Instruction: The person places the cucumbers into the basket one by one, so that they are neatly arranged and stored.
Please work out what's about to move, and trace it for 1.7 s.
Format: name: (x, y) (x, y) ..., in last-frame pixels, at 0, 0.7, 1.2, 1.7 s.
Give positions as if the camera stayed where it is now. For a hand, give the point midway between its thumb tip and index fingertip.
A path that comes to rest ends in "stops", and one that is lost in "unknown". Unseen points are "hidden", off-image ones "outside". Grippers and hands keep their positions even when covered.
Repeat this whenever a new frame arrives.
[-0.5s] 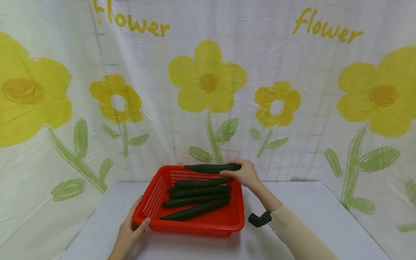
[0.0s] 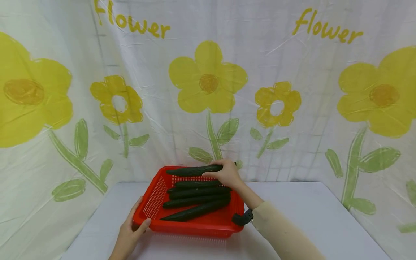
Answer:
dark green cucumber: (196, 171) (188, 175) (190, 181) (192, 188)
right hand: (200, 171) (191, 175) (193, 180) (195, 185)

